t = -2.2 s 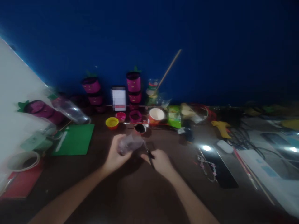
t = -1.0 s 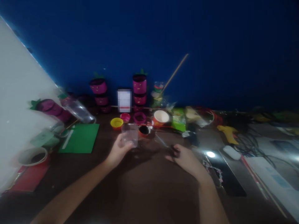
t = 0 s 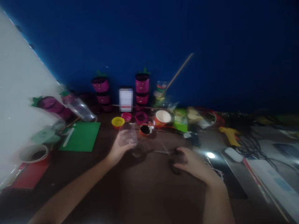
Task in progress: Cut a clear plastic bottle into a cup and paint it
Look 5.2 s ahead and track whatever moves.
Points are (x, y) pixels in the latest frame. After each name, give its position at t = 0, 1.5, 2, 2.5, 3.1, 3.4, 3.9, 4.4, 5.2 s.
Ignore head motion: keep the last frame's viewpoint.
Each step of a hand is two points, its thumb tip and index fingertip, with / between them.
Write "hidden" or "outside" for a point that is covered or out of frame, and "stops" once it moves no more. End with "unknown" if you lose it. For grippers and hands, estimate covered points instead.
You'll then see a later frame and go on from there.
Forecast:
clear plastic bottle cup: (128, 137) (130, 135) (121, 134) (118, 135) (116, 135) (120, 133) (129, 135) (132, 139) (131, 142)
black-handled scissors: (172, 156) (177, 142) stops
long red paintbrush: (160, 129) (160, 129) (160, 129) (160, 128) (162, 131) (171, 131) (177, 141) (176, 146) (175, 154)
left hand: (133, 143)/(127, 131) (131, 142)/(127, 129) (126, 140)/(120, 129) (124, 140)/(117, 128) (122, 138)/(115, 128) (124, 137)/(120, 126) (133, 143)/(126, 130) (133, 143)/(129, 130) (133, 145)/(131, 133)
right hand: (177, 161)/(176, 150) (172, 160)/(170, 150) (161, 137)/(160, 134) (158, 126)/(159, 127) (162, 128)/(163, 128) (179, 130)/(180, 131) (185, 140)/(180, 141) (177, 144)/(175, 143) (170, 150)/(170, 151)

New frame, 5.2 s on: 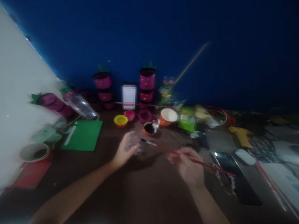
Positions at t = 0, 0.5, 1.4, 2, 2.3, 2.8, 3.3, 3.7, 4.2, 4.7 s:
long red paintbrush: (184, 157) (182, 158) (185, 158) (185, 156) (182, 153) (184, 152) (184, 159) (179, 161) (180, 160) (182, 159)
right hand: (178, 153)/(179, 153) (174, 154)/(173, 154) (177, 153)/(176, 153) (182, 149)/(179, 151) (178, 147)/(175, 150) (180, 146)/(177, 149) (179, 153)/(176, 152) (172, 155)/(168, 153) (172, 154)/(168, 153) (174, 153)/(171, 151)

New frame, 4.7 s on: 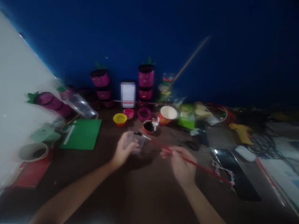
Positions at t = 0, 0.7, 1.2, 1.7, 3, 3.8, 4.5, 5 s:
clear plastic bottle cup: (135, 142) (135, 142) (136, 143) (135, 143) (128, 136) (133, 137) stops
long red paintbrush: (182, 157) (181, 159) (180, 159) (181, 159) (193, 153) (182, 146) (183, 153) (183, 151)
left hand: (135, 141)/(133, 134) (136, 142)/(133, 134) (137, 143)/(133, 134) (136, 143)/(133, 134) (125, 137)/(126, 131) (132, 142)/(130, 131) stops
right hand: (173, 151)/(170, 149) (174, 154)/(171, 153) (171, 153)/(168, 152) (171, 152)/(168, 150) (183, 145)/(180, 144) (166, 135)/(164, 135) (177, 147)/(175, 147) (174, 146)/(172, 146)

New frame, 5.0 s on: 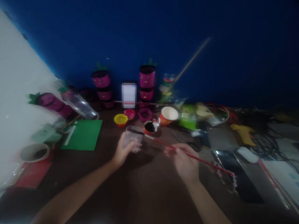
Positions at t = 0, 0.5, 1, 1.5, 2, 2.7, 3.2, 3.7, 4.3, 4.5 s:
long red paintbrush: (184, 152) (186, 151) (184, 155) (185, 155) (184, 154) (184, 154) (184, 153) (191, 151) (189, 161) (189, 161)
right hand: (175, 147)/(174, 147) (177, 146)/(175, 146) (175, 149)/(173, 149) (178, 149)/(176, 149) (177, 148)/(174, 147) (176, 148)/(174, 148) (176, 146)/(174, 146) (182, 144)/(180, 143) (177, 155)/(176, 153) (176, 155)/(174, 154)

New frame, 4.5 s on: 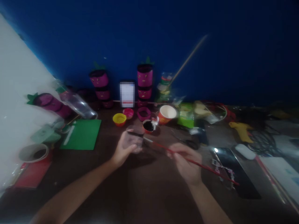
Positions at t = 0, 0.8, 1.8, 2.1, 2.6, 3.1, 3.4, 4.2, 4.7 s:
clear plastic bottle cup: (134, 141) (133, 140) (135, 141) (137, 142) (139, 145) (141, 151) (141, 150) (139, 145) (141, 150)
long red paintbrush: (186, 159) (191, 157) (189, 152) (185, 152) (184, 153) (189, 154) (192, 157) (189, 157) (189, 157)
left hand: (136, 145)/(132, 131) (134, 143)/(132, 131) (129, 139)/(136, 133) (135, 146)/(137, 135) (138, 150)/(140, 135) (139, 158)/(143, 140) (139, 156)/(143, 141) (135, 150)/(142, 140) (136, 154)/(144, 142)
right hand: (173, 153)/(172, 152) (178, 150)/(177, 150) (183, 147)/(181, 147) (176, 146)/(176, 146) (174, 147)/(173, 148) (181, 149)/(179, 151) (184, 151)/(182, 153) (186, 152)/(182, 154) (184, 154)/(181, 155)

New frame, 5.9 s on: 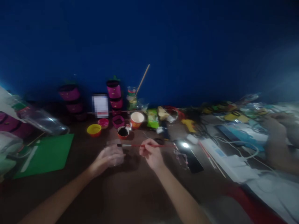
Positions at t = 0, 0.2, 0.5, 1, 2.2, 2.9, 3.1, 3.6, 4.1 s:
long red paintbrush: (149, 146) (149, 147) (148, 148) (147, 148) (146, 145) (143, 142) (144, 143) (147, 148) (148, 149)
left hand: (111, 156)/(117, 146) (111, 157)/(117, 147) (111, 155)/(117, 148) (114, 156)/(115, 148) (115, 155)/(112, 146) (110, 151)/(111, 145) (113, 152)/(112, 145) (117, 154)/(114, 145) (118, 156)/(115, 147)
right hand: (145, 145)/(145, 146) (144, 147)/(145, 147) (144, 147)/(144, 148) (143, 148)/(143, 148) (143, 143)/(144, 145) (141, 139)/(140, 142) (142, 140)/(140, 143) (141, 145)/(141, 147) (139, 148)/(138, 148)

